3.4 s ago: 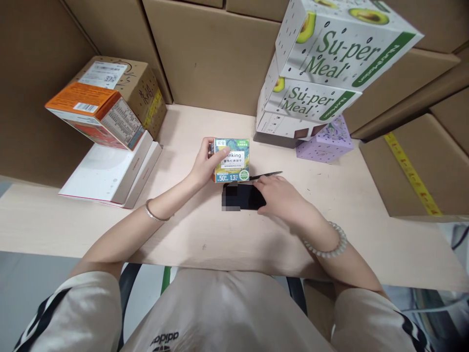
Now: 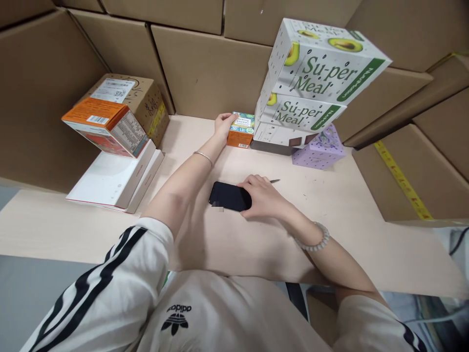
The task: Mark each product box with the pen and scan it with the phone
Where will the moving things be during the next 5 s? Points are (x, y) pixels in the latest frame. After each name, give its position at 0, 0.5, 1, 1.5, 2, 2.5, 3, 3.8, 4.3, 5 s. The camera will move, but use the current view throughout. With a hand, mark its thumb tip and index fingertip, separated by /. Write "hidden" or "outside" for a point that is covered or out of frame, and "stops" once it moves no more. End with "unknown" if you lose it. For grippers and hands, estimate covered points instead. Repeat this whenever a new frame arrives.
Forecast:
small Binking box with red house picture: (106, 127) (106, 127) (106, 127) (114, 126) (234, 192) (242, 180) (237, 180) (229, 182) (235, 163) (225, 178)
black smartphone: (231, 197) (229, 205) (239, 209) stops
left hand: (239, 113)/(231, 115) (227, 104)/(228, 109) (164, 123)/(136, 97) (157, 144)/(100, 100) (234, 230)/(223, 167) (239, 213)/(218, 158) (229, 222)/(212, 156) (221, 189)/(218, 162) (219, 171)/(210, 160) (225, 188)/(207, 154)
right hand: (244, 211)/(236, 188) (245, 217)/(234, 197) (243, 200)/(239, 195) (242, 193)/(241, 193) (251, 219)/(240, 164) (236, 194)/(249, 164) (235, 211)/(239, 152) (232, 184)/(238, 171) (228, 188)/(249, 157) (227, 187)/(238, 163)

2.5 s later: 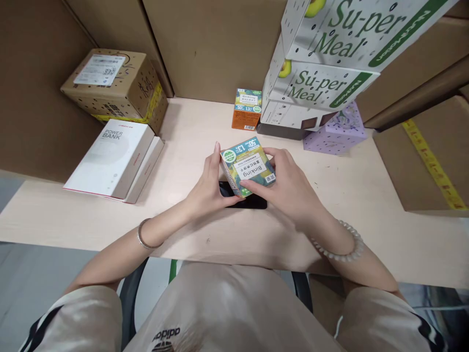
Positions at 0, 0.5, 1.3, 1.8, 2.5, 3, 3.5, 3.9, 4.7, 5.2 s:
small Binking box with red house picture: (248, 168) (243, 167) (232, 171) (238, 149) (227, 166) (219, 176) (222, 164) (223, 172) (231, 184) (236, 190)
black pen: (278, 170) (278, 170) (278, 170) (278, 170) (278, 170) (278, 170) (270, 171) (266, 172) (321, 189) (308, 196)
left hand: (243, 204)/(220, 144) (234, 212)/(213, 141) (224, 178)/(221, 149) (221, 159)/(212, 147) (229, 177)/(208, 140) (227, 180)/(215, 147) (222, 172)/(208, 149) (222, 178)/(210, 146) (221, 181)/(222, 155) (234, 188)/(228, 162)
right hand: (241, 184)/(255, 150) (239, 202)/(244, 136) (236, 173)/(242, 159) (232, 177)/(255, 143) (230, 176)/(243, 149) (229, 182)/(237, 152) (254, 163)/(242, 154) (279, 176)/(272, 169) (275, 174)/(257, 180) (246, 186)/(257, 195)

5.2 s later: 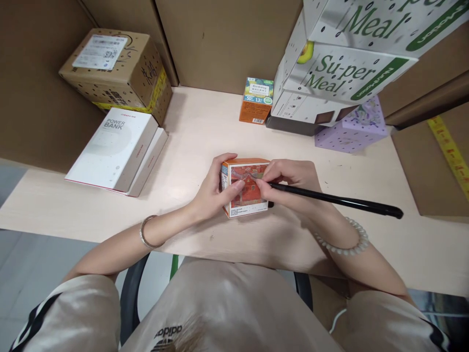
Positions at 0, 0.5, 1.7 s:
small Binking box with red house picture: (245, 188) (244, 183) (218, 162)
black pen: (326, 198) (336, 185) (265, 164)
black smartphone: (270, 203) (270, 203) (244, 192)
left hand: (241, 185)/(235, 157) (237, 183)/(232, 151) (206, 147)/(207, 135)
right hand: (254, 183)/(266, 193) (258, 181)/(273, 183) (259, 205)/(255, 181)

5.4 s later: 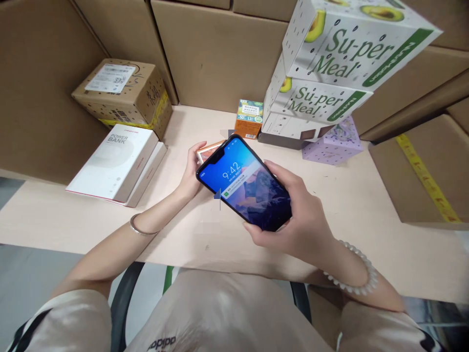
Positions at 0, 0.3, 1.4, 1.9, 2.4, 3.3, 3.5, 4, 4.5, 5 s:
small Binking box with red house picture: hidden (211, 154) (230, 107) (253, 96) stops
black smartphone: (245, 184) (253, 186) (236, 197) stops
white power bank box: (112, 161) (112, 161) (112, 161) (112, 161) (112, 161) (147, 155) (200, 165) (244, 187) (241, 193) (230, 189)
right hand: (252, 217)/(259, 161) (261, 212)/(258, 161) (252, 213)/(241, 192) (252, 214)/(241, 193) (252, 214)/(241, 192) (249, 209)/(240, 186) (238, 196)/(233, 172) (257, 163)/(258, 158) (238, 183)/(245, 168) (242, 176)/(245, 151)

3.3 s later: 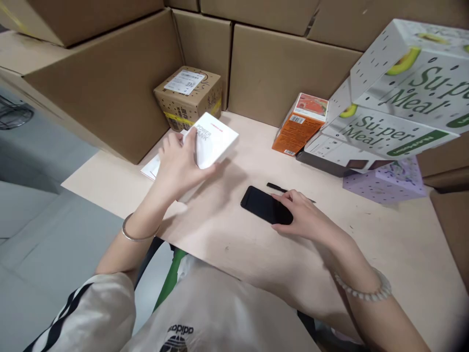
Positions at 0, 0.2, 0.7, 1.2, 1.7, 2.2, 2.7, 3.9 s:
white power bank box: (202, 149) (247, 168) (288, 199) (281, 204) (276, 197) (291, 194) (278, 187) (271, 187)
left hand: (218, 167)/(200, 130) (256, 192)/(242, 146) (284, 196)/(281, 184) (288, 203)/(279, 189) (274, 190)/(293, 195) (283, 212)/(262, 164) (276, 188)/(265, 180) (266, 181)/(264, 176)
right hand: (275, 222)/(268, 197) (272, 206)/(268, 182) (304, 179)/(301, 174) (278, 193)/(284, 181) (285, 187)/(288, 164) (261, 228)/(269, 186) (278, 192)/(276, 184) (312, 199)/(303, 194)

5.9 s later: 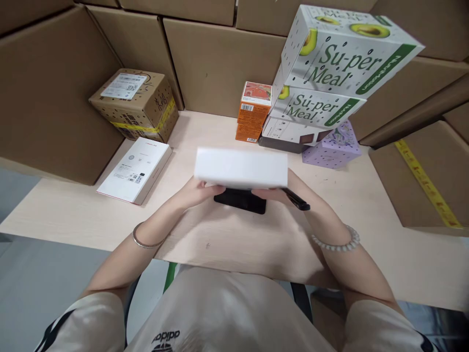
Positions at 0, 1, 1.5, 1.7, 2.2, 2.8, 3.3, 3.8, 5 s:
black pen: (304, 195) (305, 188) (310, 198) (312, 199) (311, 198) (267, 170) (266, 177) (265, 176) hidden
black smartphone: (240, 200) (240, 200) (240, 200) (240, 200) (240, 200) (240, 200) (240, 200) (253, 197) (256, 162)
white power bank box: (241, 169) (246, 195) (246, 195) (245, 195) (246, 194) (215, 159) (222, 164) (223, 166) (222, 168)
left hand: (232, 185)/(231, 167) (246, 192)/(234, 188) (242, 197)/(233, 190) (242, 197)/(232, 189) (240, 197)/(232, 189) (208, 159)/(202, 160) (214, 166)/(207, 163) (216, 166)/(209, 163) (224, 163)/(214, 162)

